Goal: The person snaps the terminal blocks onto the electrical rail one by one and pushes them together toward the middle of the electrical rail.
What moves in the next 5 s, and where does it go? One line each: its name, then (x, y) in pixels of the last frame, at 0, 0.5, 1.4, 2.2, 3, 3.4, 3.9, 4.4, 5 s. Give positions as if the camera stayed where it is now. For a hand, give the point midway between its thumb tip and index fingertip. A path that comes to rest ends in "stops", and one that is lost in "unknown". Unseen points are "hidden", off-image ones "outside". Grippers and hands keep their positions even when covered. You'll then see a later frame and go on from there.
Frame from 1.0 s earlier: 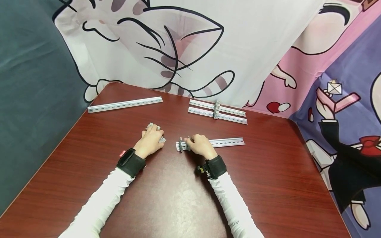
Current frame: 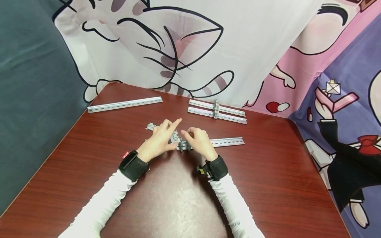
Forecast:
gray terminal block: (175, 137) (186, 136) (233, 140) (232, 141) (232, 141) (228, 141) (222, 142) (219, 142) (218, 141)
left hand: (173, 131) (179, 136) (173, 155) stops
right hand: (180, 135) (185, 136) (230, 138) (229, 139) (228, 139) (225, 141) (219, 142) (216, 143) (235, 134)

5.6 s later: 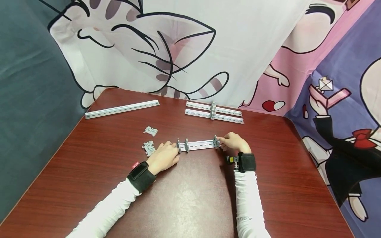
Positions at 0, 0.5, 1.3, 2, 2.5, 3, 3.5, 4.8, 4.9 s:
gray terminal block: (186, 145) (186, 145) (187, 144) (193, 143) (197, 143) (203, 142) (208, 142) (211, 142) (211, 142)
right hand: (215, 142) (210, 141) (185, 147) (191, 147) (196, 145) (202, 144) (206, 143) (178, 146) (175, 148)

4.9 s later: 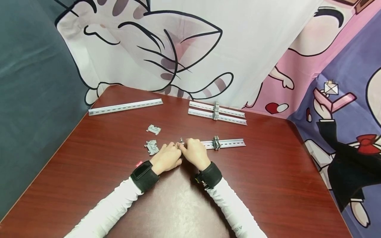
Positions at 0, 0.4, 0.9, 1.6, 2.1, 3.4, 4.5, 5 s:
gray terminal block: (182, 144) (182, 144) (183, 144) (193, 143) (196, 143) (206, 142) (213, 141) (213, 142)
right hand: (179, 147) (179, 147) (179, 148) (191, 147) (194, 146) (205, 144) (212, 143) (212, 143)

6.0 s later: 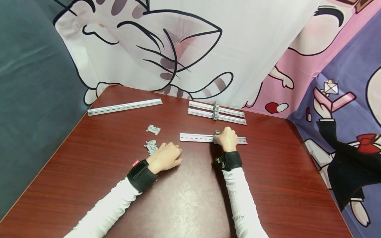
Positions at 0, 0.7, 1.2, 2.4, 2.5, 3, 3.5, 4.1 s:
slotted metal rail: (213, 139) (214, 131) (215, 127) stops
gray terminal block: (215, 137) (215, 130) (215, 126) stops
gray terminal block: (217, 136) (217, 130) (217, 126) stops
gray terminal block: (218, 136) (219, 130) (219, 126) hidden hidden (220, 123) stops
left hand: (175, 159) (171, 156) (170, 156) (168, 154) (168, 153) (156, 130) (149, 109) (152, 114)
right hand: (213, 137) (213, 129) (214, 124) (216, 120) (216, 120) (214, 124) (223, 127) (225, 127)

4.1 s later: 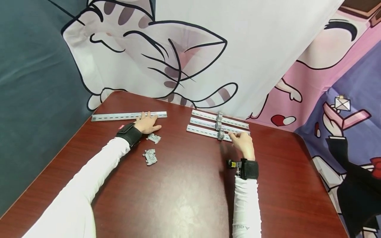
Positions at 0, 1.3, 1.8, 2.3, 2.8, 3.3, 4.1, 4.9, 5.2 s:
slotted metal rail: (129, 116) (150, 127) (157, 131) (163, 135) (170, 142) (178, 148) (190, 153) (202, 160) (206, 162)
left hand: (154, 120) (171, 140) (173, 147) (176, 153) (180, 163) (187, 171) (204, 178) (218, 187) (222, 191)
right hand: (227, 138) (227, 138) (226, 139) (218, 141) (214, 145) (212, 148) (211, 151) (222, 149) (224, 150)

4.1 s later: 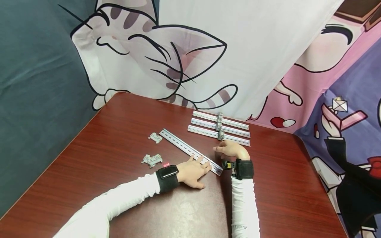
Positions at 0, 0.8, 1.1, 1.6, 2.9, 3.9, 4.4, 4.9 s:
slotted metal rail: (190, 151) (202, 158) (206, 160) (209, 161) stops
gray terminal block: (155, 138) (155, 138) (155, 138) (155, 138) hidden (158, 139) (177, 145) (180, 152)
left hand: (204, 177) (218, 186) (222, 190) (227, 186) (176, 133) (156, 137) (175, 141) (180, 150)
right hand: (211, 150) (222, 149) (223, 149) (223, 149) (199, 151) (190, 155) (179, 147) (182, 154)

